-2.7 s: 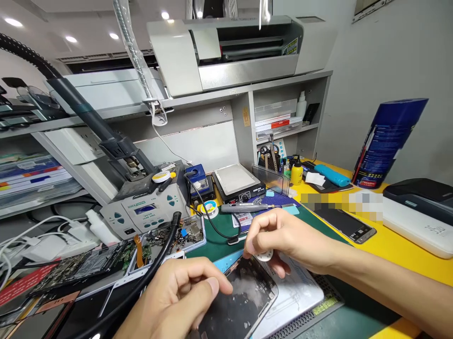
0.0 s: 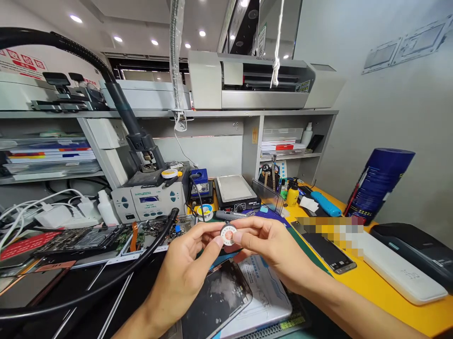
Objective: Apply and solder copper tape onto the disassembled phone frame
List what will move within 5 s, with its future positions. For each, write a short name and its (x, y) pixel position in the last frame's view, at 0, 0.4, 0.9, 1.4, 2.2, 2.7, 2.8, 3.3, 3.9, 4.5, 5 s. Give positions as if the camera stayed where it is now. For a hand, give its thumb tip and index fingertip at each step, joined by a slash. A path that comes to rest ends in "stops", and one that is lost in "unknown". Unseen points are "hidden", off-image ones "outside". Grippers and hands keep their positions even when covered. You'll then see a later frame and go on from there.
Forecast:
small copper wire spool with white label: (229, 235) (229, 234) (219, 250) (225, 245) (228, 239) (229, 239) (230, 239) (230, 241) (232, 241) (233, 245) (233, 247)
left hand: (225, 239)/(226, 227) (218, 238)/(220, 223) (219, 231)/(220, 231) (214, 229)/(213, 231) (217, 232)/(219, 233) (217, 232)/(219, 233) (218, 233)/(219, 233) (218, 236)/(220, 235) (219, 237)/(221, 235) (220, 239)/(221, 236) (222, 239)/(224, 237)
right hand: (233, 234)/(227, 228) (236, 234)/(229, 227) (225, 253)/(223, 239) (230, 244)/(225, 241) (234, 238)/(226, 237) (236, 238)/(227, 239) (236, 239)/(227, 240) (236, 239)/(226, 239) (239, 239)/(226, 241) (240, 240)/(225, 243) (239, 239)/(224, 244)

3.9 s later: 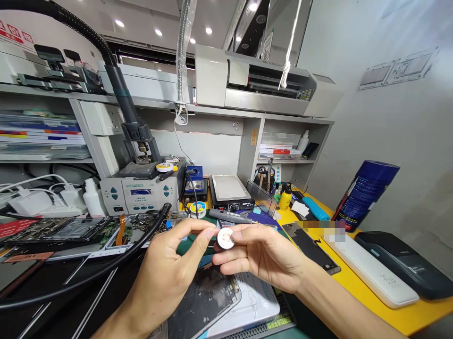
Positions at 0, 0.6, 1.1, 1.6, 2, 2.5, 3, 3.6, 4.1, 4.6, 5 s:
right hand: (233, 238)/(220, 238) (234, 238)/(219, 241) (233, 237)/(217, 242) (232, 240)/(217, 247) (231, 242)/(219, 236) (231, 248)/(222, 228) (228, 254)/(221, 231) (231, 225)/(217, 239) (232, 225)/(218, 250) (232, 225)/(218, 252) (231, 223)/(216, 244)

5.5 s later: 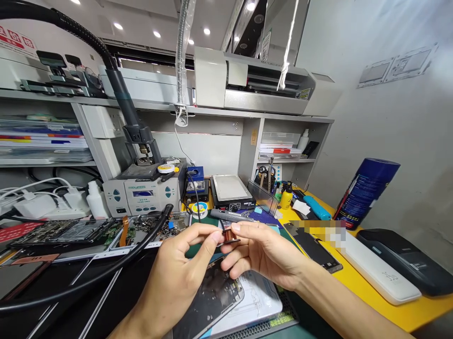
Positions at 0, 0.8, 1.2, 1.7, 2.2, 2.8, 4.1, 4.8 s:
small copper wire spool with white label: (229, 236) (228, 243) (228, 242) (228, 239) (228, 234) (228, 232) (232, 248) (225, 234)
left hand: (219, 237)/(221, 236) (222, 239)/(226, 233) (221, 241)/(227, 242) (218, 248)/(226, 245) (213, 251)/(227, 246) (215, 254)/(229, 249) unknown
right hand: (232, 225)/(222, 239) (230, 236)/(223, 239) (226, 239)/(230, 239) (228, 234)/(230, 239) (230, 232)/(223, 240) (233, 224)/(224, 237) (235, 234)/(228, 257) (229, 235)/(225, 239)

